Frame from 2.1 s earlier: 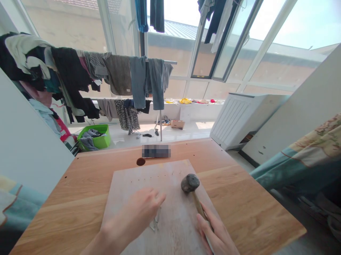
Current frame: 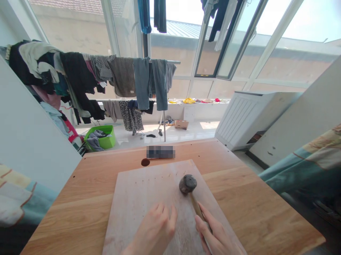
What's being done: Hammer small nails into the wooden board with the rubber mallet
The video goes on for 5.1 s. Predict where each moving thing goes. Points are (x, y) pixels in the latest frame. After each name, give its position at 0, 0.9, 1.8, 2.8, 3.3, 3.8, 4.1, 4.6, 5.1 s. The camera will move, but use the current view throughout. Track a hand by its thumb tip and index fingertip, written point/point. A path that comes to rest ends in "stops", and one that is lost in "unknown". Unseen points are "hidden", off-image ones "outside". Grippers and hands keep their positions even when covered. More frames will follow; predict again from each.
rubber mallet: (198, 210) (198, 209) (188, 201) (201, 211) (192, 206) (183, 200) (177, 197) (172, 203) (186, 210)
small silver nail: (168, 218) (168, 218) (168, 218) (170, 193) (152, 177) (153, 176) (153, 176) stops
small silver nail: (157, 230) (157, 230) (157, 230) (157, 230) (157, 230) (157, 230) (157, 230) (157, 230) (158, 219)
left hand: (169, 220)/(174, 215) (161, 176)/(163, 176) (161, 177)/(163, 171) (159, 200)/(166, 203) (146, 180)/(152, 186) (153, 179)/(157, 174) (154, 178)/(157, 173) (154, 178)/(158, 173) (155, 224)/(163, 225)
right hand: (198, 221)/(192, 212) (197, 222)/(192, 211) (182, 201)/(180, 191) (199, 227)/(192, 212) unknown

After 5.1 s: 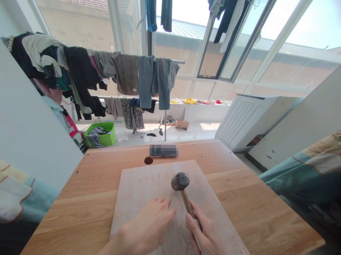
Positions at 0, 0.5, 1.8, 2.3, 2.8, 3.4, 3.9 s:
rubber mallet: (190, 209) (188, 210) (174, 200) (187, 208) (184, 205) (180, 203) (172, 200)
small silver nail: (163, 217) (164, 208) (151, 176) (152, 179) stops
small silver nail: (163, 222) (163, 222) (163, 222) (151, 196) (142, 176) (145, 176) (146, 177)
left hand: (159, 222)/(167, 223) (159, 207)/(164, 209) (151, 178)/(153, 171) (171, 234)/(171, 227) (144, 176)/(147, 176) (144, 178)/(148, 174) (144, 178)/(147, 170)
right hand: (188, 215)/(185, 202) (188, 218)/(185, 205) (167, 200)/(165, 191) (184, 214)/(183, 202) unknown

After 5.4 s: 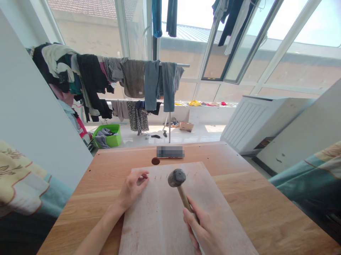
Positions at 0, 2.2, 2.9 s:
rubber mallet: (188, 208) (254, 200) (254, 200)
pale wooden board: (180, 211) (203, 204) (235, 195)
small silver nail: (147, 177) (173, 174) (173, 174)
left hand: (146, 179)/(149, 174) (173, 245)/(178, 225) (173, 156)/(172, 147)
right hand: (182, 206)/(180, 197) (243, 218)/(235, 202) (284, 207)/(281, 198)

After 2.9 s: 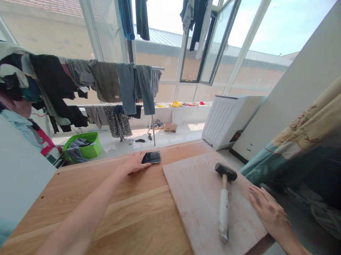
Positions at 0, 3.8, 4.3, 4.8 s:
pale wooden board: (211, 193) (222, 219) stops
black smartphone: (151, 157) outside outside outside
right hand: (250, 196)/(248, 188) outside outside/(177, 246) outside/(183, 251)

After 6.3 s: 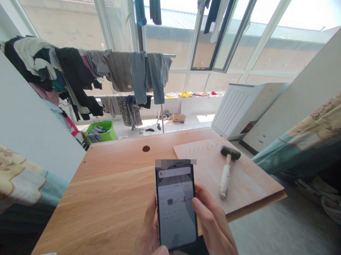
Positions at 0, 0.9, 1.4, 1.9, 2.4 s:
left hand: (156, 247)/(162, 191) (157, 243)/(156, 183) (152, 244)/(156, 186) (152, 240)/(153, 182) (151, 238)/(154, 186)
right hand: (193, 193)/(181, 182) (189, 204)/(183, 182) (197, 204)/(188, 186) (187, 214)/(183, 181) (181, 229)/(181, 181)

